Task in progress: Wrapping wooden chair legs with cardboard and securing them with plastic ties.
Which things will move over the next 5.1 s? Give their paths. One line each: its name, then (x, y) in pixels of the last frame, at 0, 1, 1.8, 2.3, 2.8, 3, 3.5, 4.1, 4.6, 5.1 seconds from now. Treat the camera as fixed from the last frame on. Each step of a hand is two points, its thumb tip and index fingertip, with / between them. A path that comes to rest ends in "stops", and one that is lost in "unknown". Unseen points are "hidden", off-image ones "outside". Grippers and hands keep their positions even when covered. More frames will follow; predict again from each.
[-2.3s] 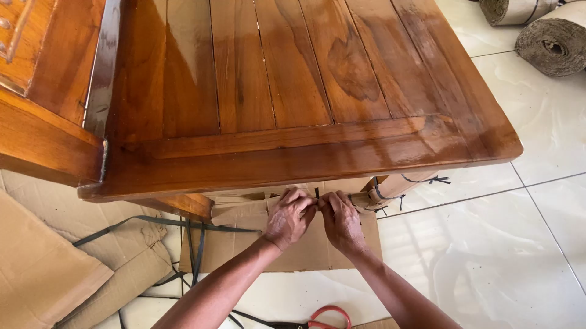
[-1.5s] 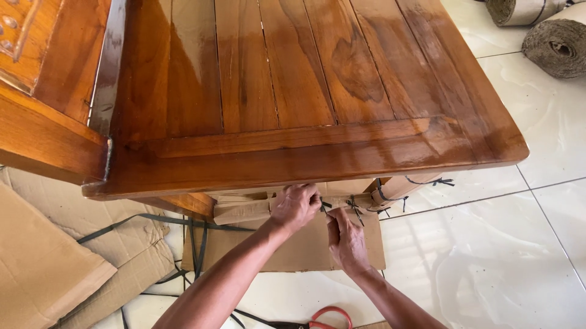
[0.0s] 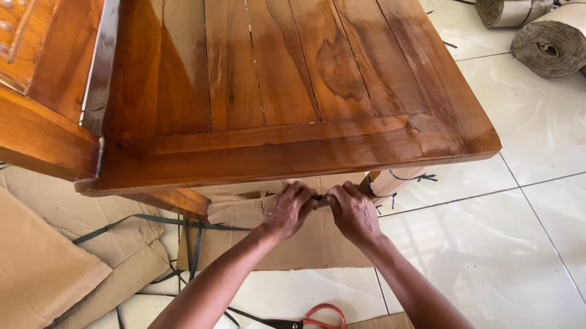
short black plastic tie: (320, 199) (335, 211) stops
cardboard wrapping strip: (261, 207) (276, 208) (269, 207) (269, 205) (262, 213) (258, 215) (256, 214) (256, 216) (258, 216) (273, 217)
left hand: (315, 201)/(314, 193) (257, 217)/(266, 196) (260, 212)/(265, 199) (263, 210)/(264, 198) (260, 222)/(260, 200) (250, 225)/(249, 209) (251, 219)/(251, 211) (249, 213)/(248, 212) (247, 215)/(252, 211) (241, 214)/(242, 219)
right hand: (330, 197)/(331, 197) (302, 234)/(295, 215) (278, 201)/(279, 202) (279, 205)/(275, 194) (276, 215)/(280, 207) (279, 215)/(278, 202) (272, 218)/(262, 195) (270, 217)/(265, 202) (271, 215)/(268, 206) (281, 279)/(265, 258)

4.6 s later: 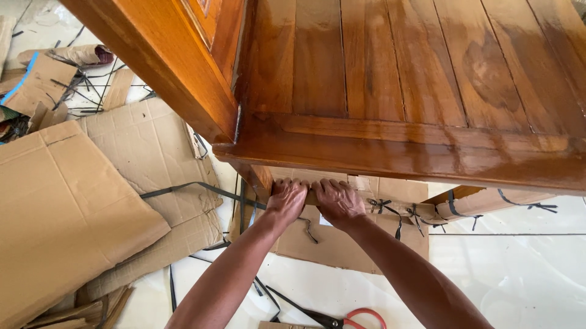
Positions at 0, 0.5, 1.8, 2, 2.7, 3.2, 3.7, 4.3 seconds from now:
long black plastic tie: hidden hidden outside outside outside (269, 313) (291, 305) outside
cardboard wrapping strip: (311, 196) (323, 200) (320, 220) stops
left hand: (294, 195)/(300, 192) (287, 193)/(289, 198) outside outside outside outside (229, 297)/(225, 298) outside
right hand: (320, 199)/(320, 190) (321, 261)/(310, 237) outside outside (254, 297)/(248, 300) (297, 271)/(300, 277) (320, 288)/(319, 285) (217, 323)/(212, 315)

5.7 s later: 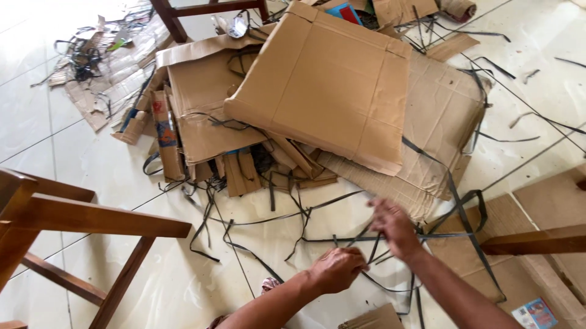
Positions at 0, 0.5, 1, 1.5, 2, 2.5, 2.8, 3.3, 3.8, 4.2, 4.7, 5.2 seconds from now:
long black plastic tie: (368, 274) (407, 234) (472, 287) outside (528, 324) (529, 307) (521, 296) (512, 289) (534, 301) (541, 302) (553, 299) (556, 297)
cardboard wrapping strip: (560, 288) (560, 288) (560, 288) (571, 288) (561, 281) (577, 283) (584, 288) outside outside outside outside outside
left hand: (358, 267)/(363, 270) (399, 249)/(408, 237) (450, 297)/(447, 307) (522, 277)/(560, 266) (527, 270)/(541, 252) (533, 265)/(549, 251) (532, 266)/(549, 259) (532, 268)/(553, 259) (533, 259)/(550, 256) (577, 299)/outside outside/(569, 272) outside/(581, 290)
right hand: (379, 204)/(371, 203) (421, 239)/(413, 239) (483, 289)/(460, 274) outside (538, 318)/(535, 303) (546, 299)/(538, 284) (542, 283)/(544, 281) (535, 278)/(540, 284) (565, 295)/(555, 290) (568, 303)/(562, 296) (566, 300)/(552, 293) (555, 298)/(548, 299)

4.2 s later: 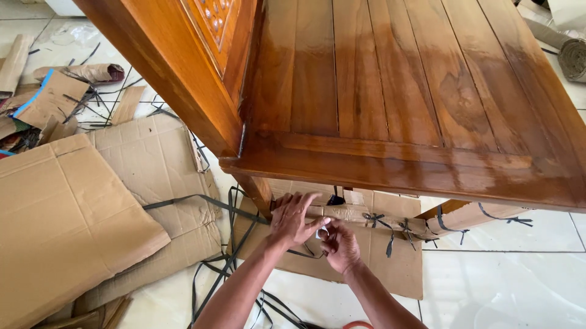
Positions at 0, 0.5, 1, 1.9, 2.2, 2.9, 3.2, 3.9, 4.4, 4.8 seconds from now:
long black plastic tie: (322, 239) (327, 228) (327, 225) (326, 225) (326, 225) (334, 219) (340, 216) (342, 214) stops
cardboard wrapping strip: (320, 212) (323, 212) (342, 212) stops
left hand: (328, 221)/(317, 195) (335, 207)/(324, 198) (337, 203)/(330, 208) (334, 194)/(320, 205) (335, 194)/(327, 205) (336, 207)/(333, 208) (340, 213)/(337, 211) stops
right hand: (332, 224)/(328, 221) (331, 221)/(326, 222) (330, 223)/(331, 225) (328, 223)/(323, 223) (328, 222)/(322, 223) (336, 229)/(325, 227) (344, 223)/(334, 225) (348, 217)/(342, 219) (345, 212)/(342, 209) (335, 216)/(331, 214)

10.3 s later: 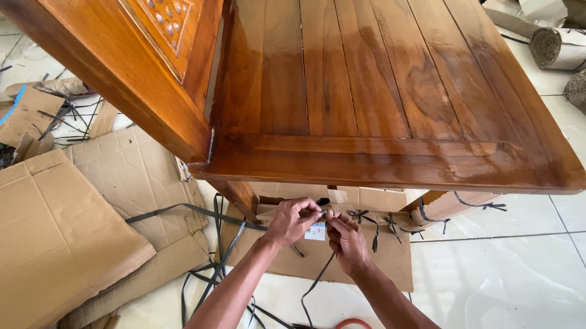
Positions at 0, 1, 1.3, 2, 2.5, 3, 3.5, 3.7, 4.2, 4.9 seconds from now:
left hand: (321, 215)/(319, 215) (307, 201)/(307, 191) (323, 185)/(323, 182) (321, 191)/(321, 198) (318, 200)/(321, 201) (317, 211)/(322, 204) (319, 211)/(321, 207) (319, 209)/(320, 206) (316, 210)/(318, 207) (315, 214)/(318, 213)
right hand: (330, 218)/(330, 219) (324, 237)/(320, 234) (332, 237)/(323, 228) (334, 237)/(325, 237) (321, 218)/(319, 211) (324, 210)/(322, 213) (324, 211)/(327, 208) (327, 210)/(323, 207) (323, 215)/(323, 213) (323, 217)/(318, 213)

